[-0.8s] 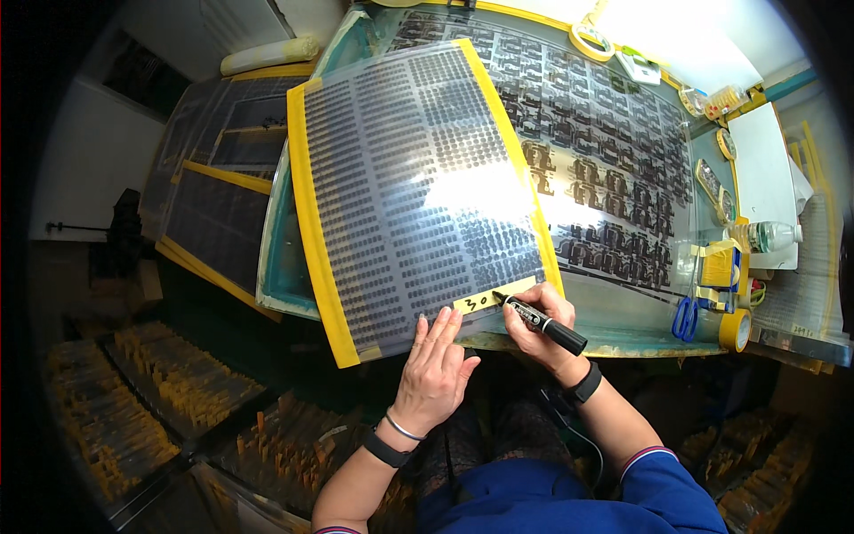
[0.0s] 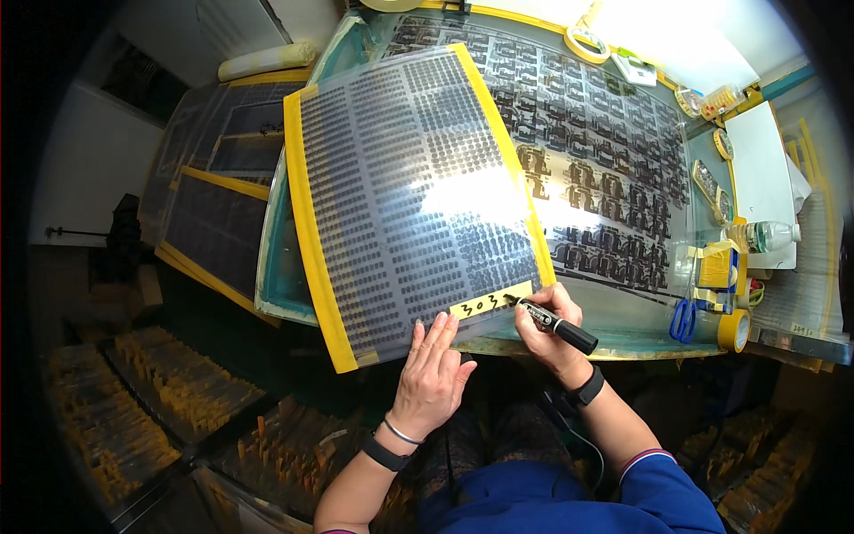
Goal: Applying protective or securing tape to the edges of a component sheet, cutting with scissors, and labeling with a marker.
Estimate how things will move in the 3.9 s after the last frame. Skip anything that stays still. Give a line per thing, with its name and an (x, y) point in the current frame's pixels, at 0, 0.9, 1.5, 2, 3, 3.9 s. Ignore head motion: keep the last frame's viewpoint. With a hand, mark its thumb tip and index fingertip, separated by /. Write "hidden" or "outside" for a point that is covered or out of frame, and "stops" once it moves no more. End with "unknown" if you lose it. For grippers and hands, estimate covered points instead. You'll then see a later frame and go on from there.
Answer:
yellow-edged transparent component sheet: (415, 204) (415, 204) (415, 204) (415, 204) (422, 185) (324, 203)
black marker: (554, 324) (559, 325) (620, 326) (656, 292) (716, 327) hidden
black marker cap: hidden hidden (511, 349) (632, 360) hidden hidden
left hand: (470, 361)/(453, 363) (471, 360)/(452, 362) (523, 360)/(516, 334) (620, 368)/(637, 356) (331, 280)/(316, 256) (263, 322)/(262, 322)
right hand: (520, 307)/(532, 304) (527, 307)/(539, 304) (595, 335)/(596, 331) (634, 325)/(626, 321) (724, 339)/(718, 338) (680, 290)/(680, 284)

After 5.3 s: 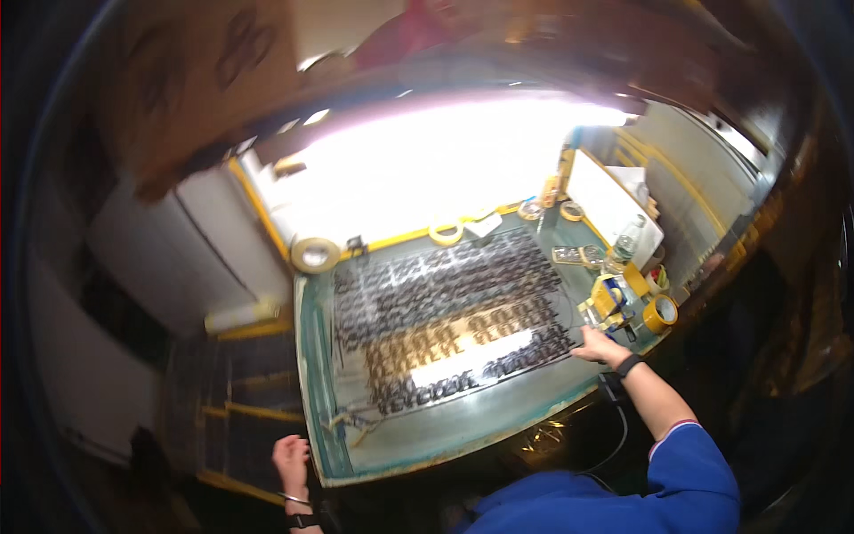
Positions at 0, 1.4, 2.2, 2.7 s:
blue-handled scissors: (591, 324) (597, 354) (633, 334) hidden
left hand: (301, 440)/(297, 437) (340, 431)/(335, 433) (356, 494)/(354, 494) outside
right hand: (572, 354)/(584, 331) (593, 361)/(603, 349) (639, 336)/(643, 323) (420, 376)/(420, 375)

